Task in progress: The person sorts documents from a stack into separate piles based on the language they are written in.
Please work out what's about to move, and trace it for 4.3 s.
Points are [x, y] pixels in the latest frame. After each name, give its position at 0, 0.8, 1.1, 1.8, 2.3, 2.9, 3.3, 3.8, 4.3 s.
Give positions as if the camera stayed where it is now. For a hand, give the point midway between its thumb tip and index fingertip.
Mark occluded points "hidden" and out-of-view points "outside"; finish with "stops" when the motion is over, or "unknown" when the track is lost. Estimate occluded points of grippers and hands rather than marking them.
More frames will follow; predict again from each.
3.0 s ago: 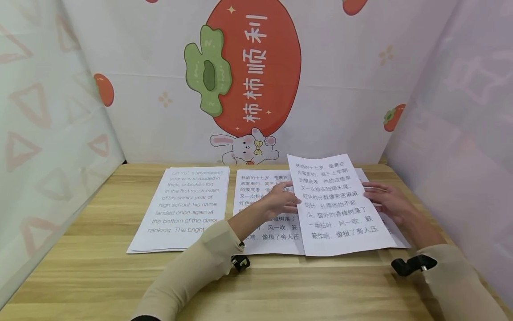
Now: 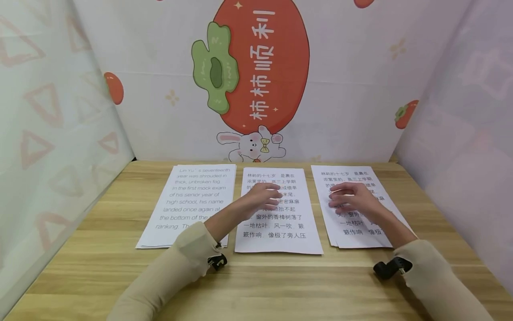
left hand: [282, 193] [249, 181] [243, 184] [239, 185] [240, 184] [241, 183] [246, 184] stops
right hand: [334, 195] [320, 195] [319, 195] [316, 195] [317, 195] [320, 195] stops

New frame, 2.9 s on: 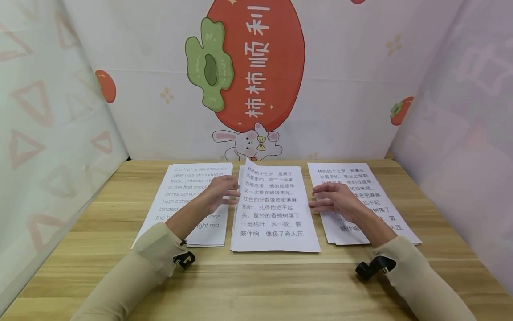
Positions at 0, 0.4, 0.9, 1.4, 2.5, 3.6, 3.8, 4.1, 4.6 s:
sheet with Chinese text: [273, 204] [274, 205] [276, 206] [275, 204] [275, 202] [295, 202] [300, 201] [306, 201] [317, 202]
left hand: [237, 182] [242, 183] [245, 188] [244, 184] [240, 179] [259, 185] [262, 184] [268, 184] [277, 188]
right hand: [317, 193] [316, 194] [317, 194] [318, 193] [315, 193] [329, 186] [332, 186] [338, 186] [347, 184]

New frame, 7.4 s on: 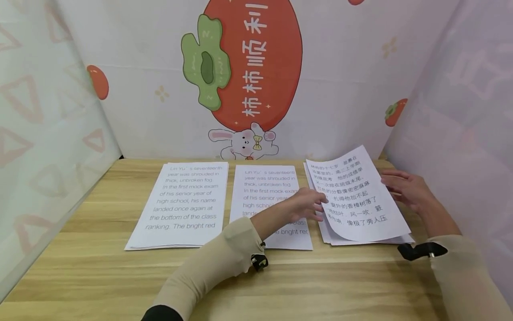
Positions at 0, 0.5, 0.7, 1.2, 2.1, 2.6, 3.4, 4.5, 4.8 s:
left hand: [329, 204] [329, 211] [328, 213] [317, 211] [265, 194] [245, 191] [235, 189] [231, 190] [230, 190]
right hand: [382, 175] [381, 181] [385, 182] [381, 178] [326, 188] [315, 188] [313, 191] stops

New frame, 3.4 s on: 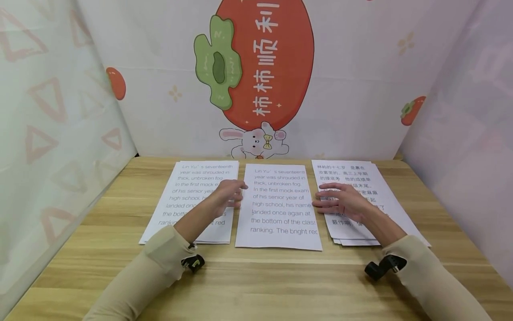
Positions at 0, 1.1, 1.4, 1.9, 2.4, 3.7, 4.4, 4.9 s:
right hand: [323, 191] [323, 193] [323, 193] [323, 193] [312, 196] [319, 195] [320, 192] [316, 192]

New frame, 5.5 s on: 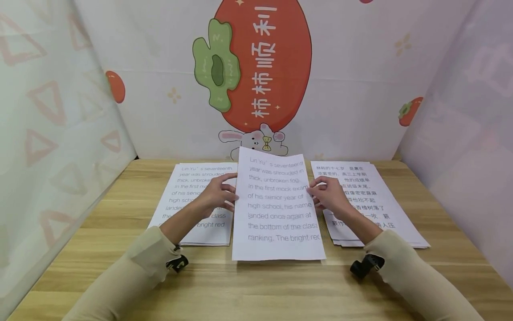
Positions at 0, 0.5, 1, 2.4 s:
sheet with English text: [275, 204] [258, 201] [242, 199] [197, 199]
left hand: [237, 187] [223, 181] [209, 179] [164, 179]
right hand: [309, 189] [291, 184] [272, 184] [234, 187]

